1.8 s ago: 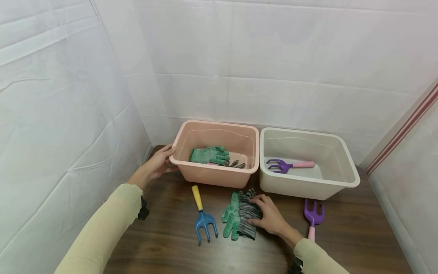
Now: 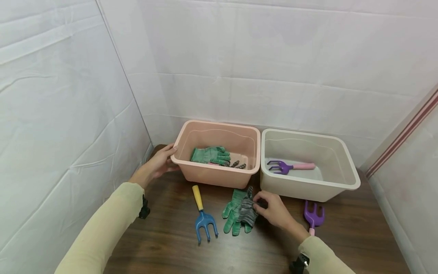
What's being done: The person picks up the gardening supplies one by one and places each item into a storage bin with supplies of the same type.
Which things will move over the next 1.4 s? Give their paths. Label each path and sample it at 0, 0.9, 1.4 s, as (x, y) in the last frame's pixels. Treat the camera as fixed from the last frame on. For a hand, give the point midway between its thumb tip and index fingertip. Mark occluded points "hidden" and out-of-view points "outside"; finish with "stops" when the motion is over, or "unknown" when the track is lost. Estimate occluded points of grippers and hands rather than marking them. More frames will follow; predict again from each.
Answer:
gray and black striped glove: (248, 208) (243, 204) (240, 198)
right hand: (248, 200) (242, 194) (239, 190)

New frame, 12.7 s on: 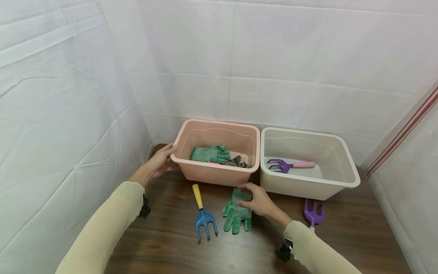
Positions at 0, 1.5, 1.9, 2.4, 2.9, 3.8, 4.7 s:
green gardening glove: (238, 211) (237, 211) (237, 211) (238, 209) (238, 208) (239, 206) (236, 200)

